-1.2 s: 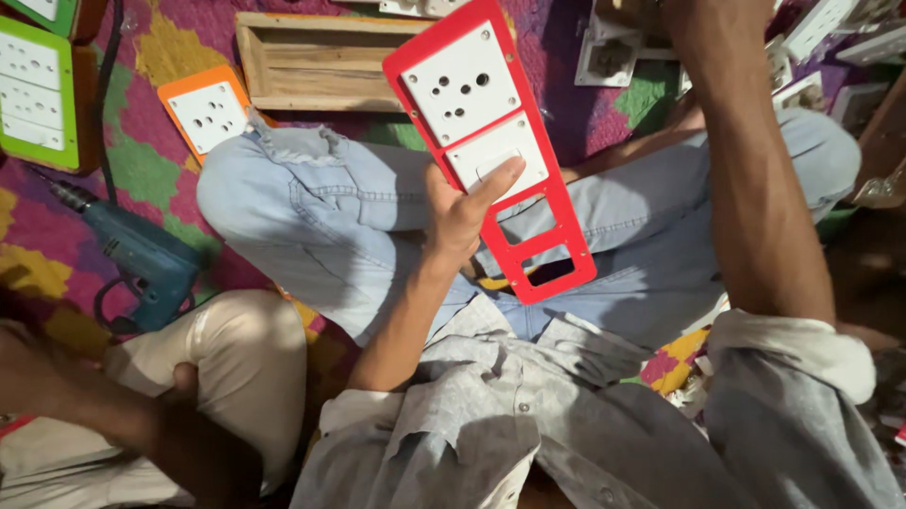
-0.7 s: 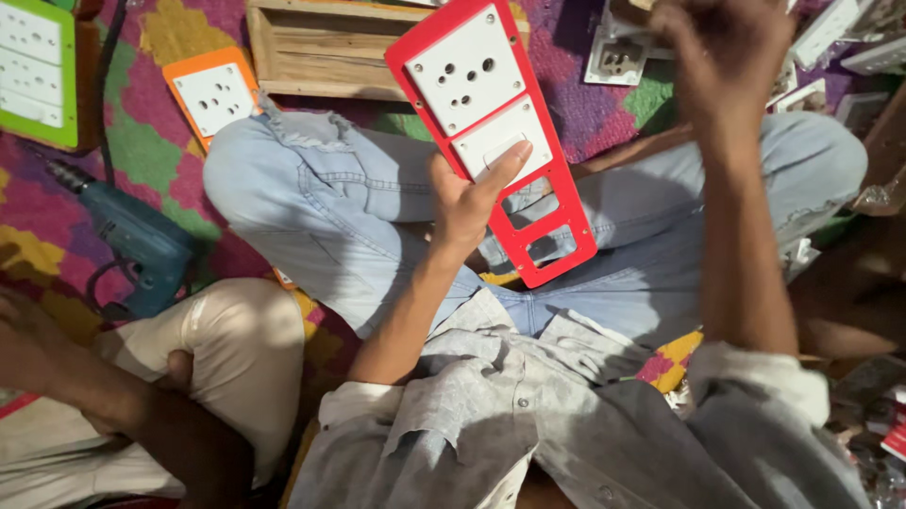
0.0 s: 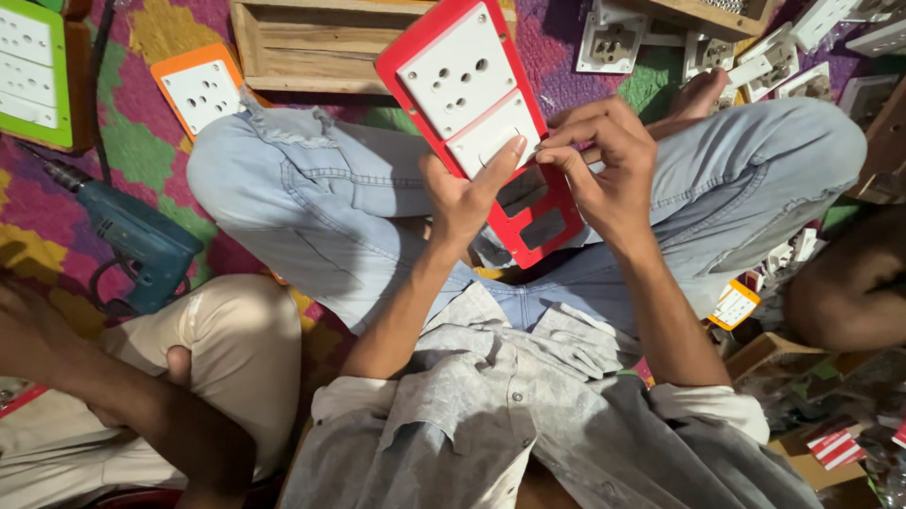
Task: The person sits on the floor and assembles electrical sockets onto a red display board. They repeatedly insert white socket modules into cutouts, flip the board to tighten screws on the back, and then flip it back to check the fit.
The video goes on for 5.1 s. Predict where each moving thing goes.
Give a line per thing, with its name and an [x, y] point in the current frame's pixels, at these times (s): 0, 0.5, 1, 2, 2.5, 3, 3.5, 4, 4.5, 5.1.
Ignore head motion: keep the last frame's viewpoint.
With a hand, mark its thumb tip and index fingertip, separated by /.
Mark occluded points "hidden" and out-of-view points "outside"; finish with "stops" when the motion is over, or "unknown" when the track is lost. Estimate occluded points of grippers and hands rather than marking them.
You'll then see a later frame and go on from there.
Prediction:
red board with white socket and switch: [484, 134] [484, 135] [522, 123] [494, 57] [494, 80] [501, 66] [525, 85] [521, 89] stops
left hand: [515, 144]/[509, 126] [510, 145]/[502, 126] [543, 190]/[520, 109] [453, 105]/[529, 69] [452, 114]/[530, 76] [453, 106]/[532, 81] [472, 113]/[539, 101] [466, 114]/[541, 104] stops
right hand: [545, 144]/[553, 140] [533, 143]/[546, 126] [590, 145]/[588, 135] unknown

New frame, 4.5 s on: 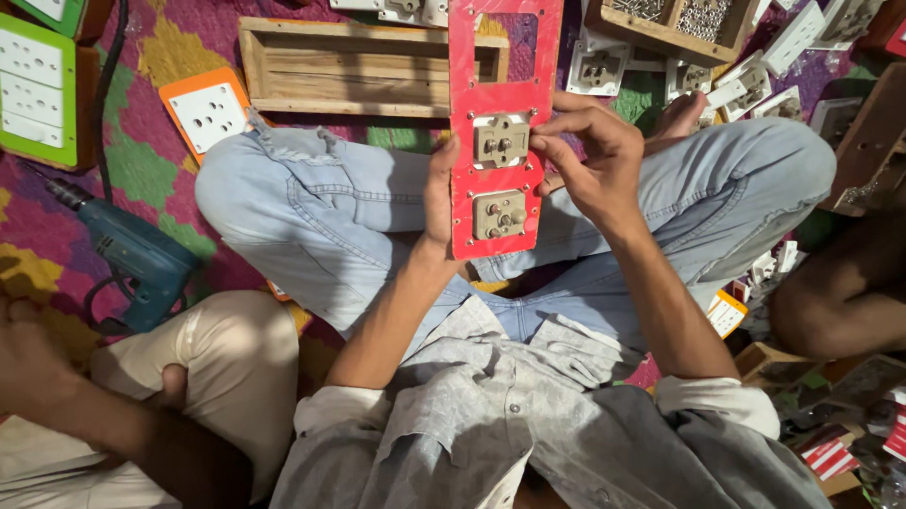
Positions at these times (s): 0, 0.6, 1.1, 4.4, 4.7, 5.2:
red board with white socket and switch: [500, 110] [500, 113] [504, 113] [480, 97] [482, 105] [497, 107]
left hand: [446, 134]/[522, 124] [447, 135]/[523, 128] [447, 138]/[522, 124] [515, 150]/[509, 126] [520, 150]/[513, 131] [533, 163]/[523, 145]
right hand: [536, 137]/[537, 124] [543, 136]/[539, 106] [544, 136]/[545, 107] unknown

